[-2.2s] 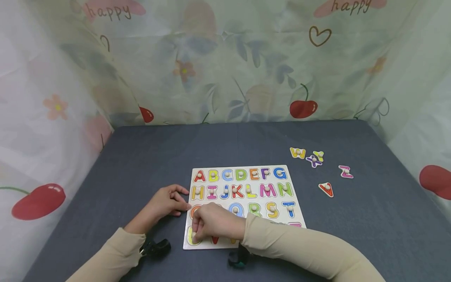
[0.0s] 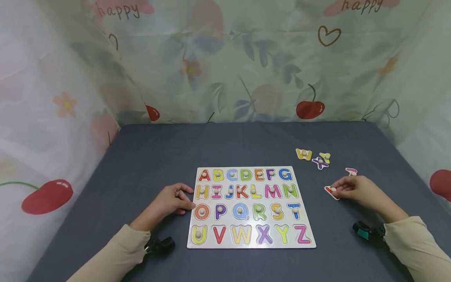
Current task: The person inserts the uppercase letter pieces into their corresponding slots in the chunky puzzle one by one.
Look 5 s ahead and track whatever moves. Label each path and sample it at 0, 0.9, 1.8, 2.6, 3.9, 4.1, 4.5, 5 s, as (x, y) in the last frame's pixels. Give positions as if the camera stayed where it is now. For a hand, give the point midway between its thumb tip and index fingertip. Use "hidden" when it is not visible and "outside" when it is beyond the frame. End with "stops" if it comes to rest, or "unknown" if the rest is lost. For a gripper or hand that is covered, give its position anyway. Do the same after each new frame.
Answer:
red letter V puzzle piece: (332, 192) (277, 192) (219, 233) stops
right hand: (328, 189) (276, 191) (221, 230) (218, 231) (273, 151) (289, 140) (301, 143) (300, 153)

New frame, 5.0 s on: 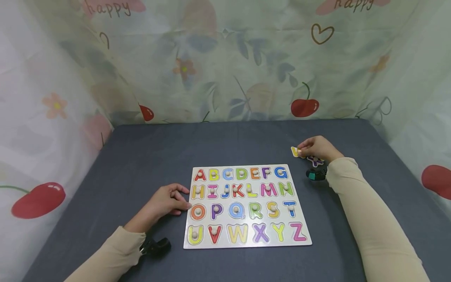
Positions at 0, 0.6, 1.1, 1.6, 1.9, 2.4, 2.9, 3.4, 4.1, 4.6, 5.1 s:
yellow-orange letter W puzzle piece: (297, 152) (295, 146) (268, 160) (240, 208) (236, 230) stops
right hand: (295, 151) (292, 147) (268, 161) (241, 208) (237, 229) (236, 233) (235, 233) unknown

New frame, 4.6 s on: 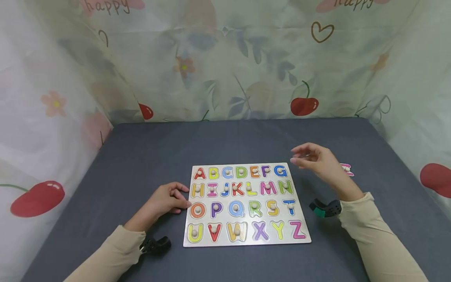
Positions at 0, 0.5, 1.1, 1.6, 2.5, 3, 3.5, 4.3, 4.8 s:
purple letter X puzzle piece: (314, 159) (314, 159) (314, 159) (312, 158) (269, 205) (260, 229) stops
right hand: (289, 155) (311, 148) (310, 157) (308, 158) (268, 202) (259, 225) (258, 228) (258, 229) (262, 218)

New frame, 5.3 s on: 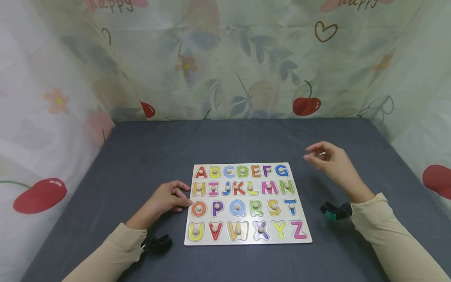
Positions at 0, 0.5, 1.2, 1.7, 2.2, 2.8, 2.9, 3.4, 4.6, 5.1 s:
yellow-green letter Y puzzle piece: (322, 154) (321, 153) (320, 153) (301, 169) (282, 213) (278, 228) stops
right hand: (303, 153) (316, 151) (315, 154) (298, 170) (281, 213) (276, 228) (276, 228) (276, 229) (317, 167) (344, 156)

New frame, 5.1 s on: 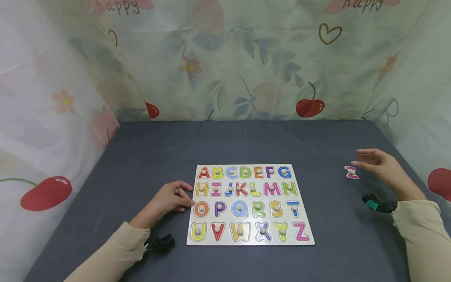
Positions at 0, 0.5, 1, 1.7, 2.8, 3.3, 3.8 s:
pink letter Z puzzle piece: (352, 172) (352, 173) (351, 172) (313, 193) (301, 231) (301, 232) hidden
right hand: (348, 158) (346, 172) (345, 173) (310, 195) (297, 231) (296, 232) unknown

